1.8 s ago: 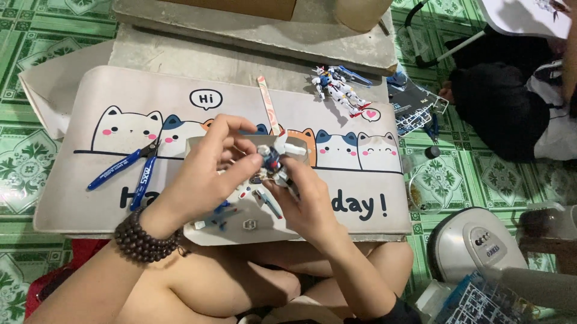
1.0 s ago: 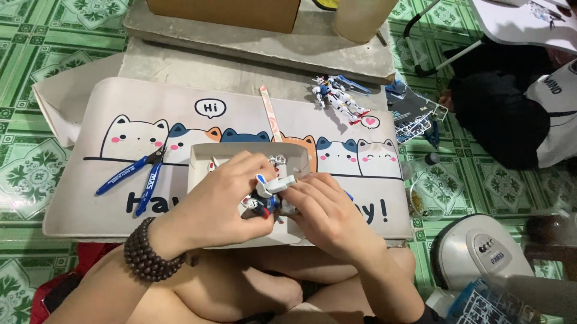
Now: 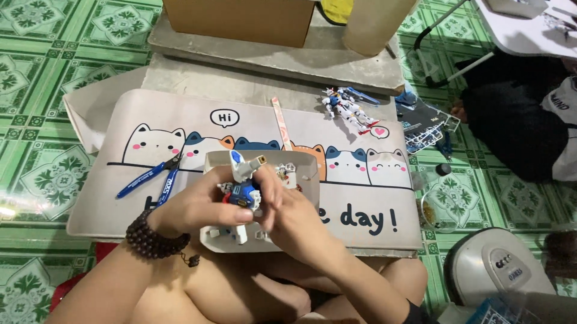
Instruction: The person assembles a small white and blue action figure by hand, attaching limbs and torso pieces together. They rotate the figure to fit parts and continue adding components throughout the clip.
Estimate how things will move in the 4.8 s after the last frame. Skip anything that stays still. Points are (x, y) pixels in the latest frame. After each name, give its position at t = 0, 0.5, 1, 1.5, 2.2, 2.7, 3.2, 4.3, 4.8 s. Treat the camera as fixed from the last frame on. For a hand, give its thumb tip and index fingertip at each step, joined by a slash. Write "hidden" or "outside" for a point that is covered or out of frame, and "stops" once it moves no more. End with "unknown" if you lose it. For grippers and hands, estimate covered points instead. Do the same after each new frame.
white and blue robot torso with arms: (244, 194) (230, 196) (231, 198) (237, 170) (241, 153) (236, 142) (238, 149) (268, 171) (267, 169)
white robot waist and legs: hidden hidden hidden (287, 206) (245, 216) (255, 215) stops
long gray-blue part with red tip: (272, 212) (272, 212) (272, 212) (272, 212) hidden hidden hidden (298, 183) (298, 185)
left hand: (263, 221)/(278, 199) (227, 227)/(276, 202) (223, 232)/(268, 197) (241, 192)/(260, 144) (228, 164)/(238, 117) (222, 149)/(235, 120) (232, 159)/(235, 130) (256, 172)/(267, 159) (259, 173)/(267, 157)
right hand: (256, 211)/(262, 204) (252, 218)/(256, 233) (257, 224)/(258, 190) (286, 223)/(291, 193) (250, 228)/(246, 207) (278, 197)/(271, 192) (271, 193)/(281, 200) (284, 184)/(281, 172) (283, 181)/(281, 172)

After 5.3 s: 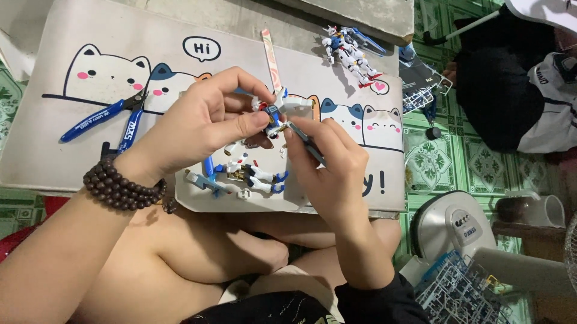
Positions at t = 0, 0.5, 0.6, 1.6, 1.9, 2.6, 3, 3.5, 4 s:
white and blue robot torso with arms: (273, 118) (269, 117) (268, 116) (265, 120) (265, 122) (281, 144) (283, 151) (285, 153) (288, 155)
long gray-blue part with red tip: (307, 144) (301, 137) (300, 137) (283, 142) (283, 147) (312, 182) (311, 192) (317, 193) (324, 198)
left hand: (261, 123)/(270, 102) (262, 118)/(270, 103) (263, 125)/(273, 99) (264, 136)/(266, 101) (265, 140)/(269, 104) (278, 164)/(283, 127) (281, 171)/(286, 132) (278, 171)/(288, 133) (282, 174)/(291, 132)
right hand: (290, 133)/(292, 124) (287, 131)/(289, 119) (285, 130)/(287, 119) (276, 138)/(279, 123) (278, 142)/(280, 127) (290, 164)/(294, 146) (291, 174)/(294, 157) (294, 180)/(295, 162) (296, 181)/(299, 162)

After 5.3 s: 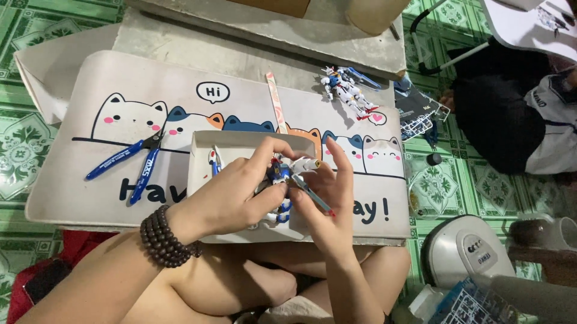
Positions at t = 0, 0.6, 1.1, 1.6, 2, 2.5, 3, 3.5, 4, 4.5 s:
white and blue robot torso with arms: (280, 171) (288, 174) (295, 167) (308, 160) (308, 159) (300, 160) (300, 160) (301, 161) (299, 163) (306, 167)
long gray-blue part with red tip: (313, 195) (329, 184) (335, 185) (340, 174) (333, 181) (322, 181) (328, 182) (327, 184) (321, 187) (326, 202)
long gray-blue part with red tip: hidden hidden (219, 215) (232, 211) (269, 204) (270, 164) (280, 173) (276, 175) (279, 173) (273, 184)
left hand: (277, 188)/(292, 154) (269, 196)/(288, 153) (236, 171)/(243, 161) (221, 190)/(227, 193) (274, 191)/(288, 189) (273, 174)/(285, 152) (278, 178)/(285, 166) (275, 187)/(280, 178) (281, 182)/(292, 162) (285, 193)/(298, 168)
right hand: (293, 195)/(328, 142) (305, 187)/(311, 158) (304, 177)/(310, 146) (315, 169)/(321, 145) (311, 177)/(324, 147) (303, 184)/(314, 144) (303, 184)/(313, 144) (299, 189)/(314, 145) (299, 188)/(314, 147) (301, 190)/(316, 156)

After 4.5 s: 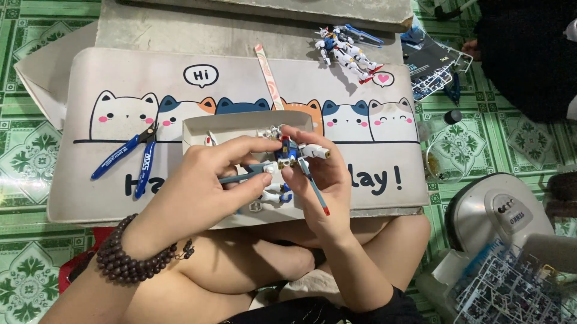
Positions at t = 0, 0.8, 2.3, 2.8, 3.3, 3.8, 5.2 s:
white and blue robot torso with arms: (288, 151) (289, 152) (331, 175) (332, 174) (330, 163) (317, 161) (306, 168)
long gray-blue part with red tip: (314, 186) (315, 191) (330, 230) (331, 229) (343, 221) (335, 217) (326, 220)
long gray-blue part with red tip: (243, 176) (249, 179) (299, 197) (292, 190) (282, 190) (281, 182) (268, 193)
left hand: (264, 182)/(278, 153) (264, 189)/(265, 159) (281, 212)/(293, 189) (286, 200)/(296, 184) (286, 204)/(303, 174) (285, 200)/(285, 183) (283, 195)/(274, 198)
right hand: (286, 177)/(297, 137) (284, 179)/(301, 142) (316, 193)/(351, 182) (318, 191)/(353, 182) (321, 184)/(350, 165) (309, 183)/(332, 157) (298, 188)/(317, 162)

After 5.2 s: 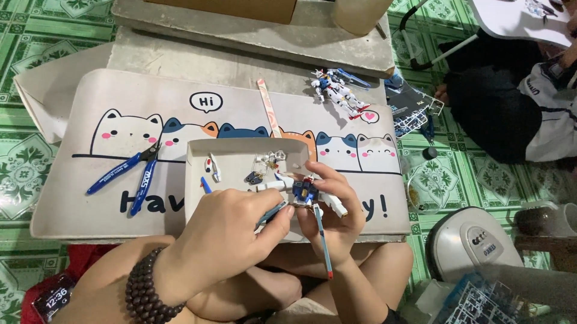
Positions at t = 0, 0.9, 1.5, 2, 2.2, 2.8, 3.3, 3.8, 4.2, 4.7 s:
white and blue robot torso with arms: (305, 192) (300, 195) (298, 188) (303, 191) (288, 201) (277, 178) (278, 182) (275, 176) (272, 178) (276, 174)
long gray-blue part with red tip: (323, 239) (320, 242) (336, 226) (347, 224) (326, 226) (321, 181) (313, 188) (298, 190) (298, 192) (294, 191)
long gray-blue part with red tip: (271, 213) (283, 207) (272, 207) (267, 232) (256, 246) (261, 227) stops
left hand: (284, 215)/(275, 218) (288, 217)/(272, 227) (277, 215)/(270, 217) (248, 190)/(254, 161) (284, 215)/(291, 160) (274, 189)/(280, 171) (276, 194)/(281, 172) (278, 188)/(275, 167) (277, 191)/(279, 168) (280, 190)/(287, 176)
right hand: (297, 210)/(316, 186) (295, 212)/(314, 190) (300, 207)/(309, 182) (310, 208)/(313, 180) (293, 220)/(293, 192) (312, 198)/(339, 182) (303, 198)/(310, 186) (295, 201)/(293, 182) (299, 205)/(293, 186) (296, 195)/(296, 189)

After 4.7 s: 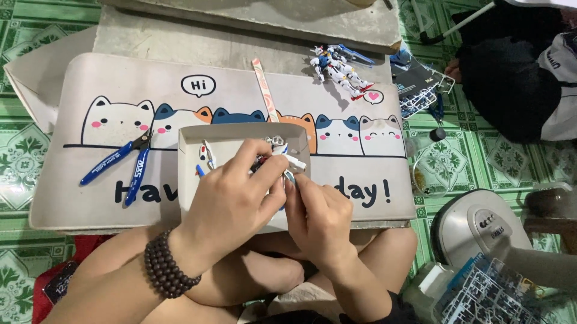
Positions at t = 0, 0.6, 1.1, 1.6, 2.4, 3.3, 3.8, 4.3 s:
white and blue robot torso with arms: (270, 162) (270, 174) (269, 171) (268, 159) (274, 168) (278, 170) (279, 171) (269, 172)
long gray-blue part with red tip: (290, 179) (311, 179) (306, 185) (292, 194) (290, 196) (297, 216) (298, 218) (289, 209)
left hand: (275, 179)/(282, 164) (272, 193)/(281, 171) (270, 188)/(276, 163) (265, 182)/(268, 128) (274, 200)/(288, 157) (276, 197)/(288, 157) (272, 201)/(288, 159) (269, 198)/(281, 162)
right hand: (293, 183)/(292, 177) (304, 190)/(297, 176) (306, 195)/(295, 178) (290, 202)/(283, 193) (297, 200)/(280, 201) (296, 201)/(284, 206) (297, 203)/(289, 210) (289, 203)/(281, 210)

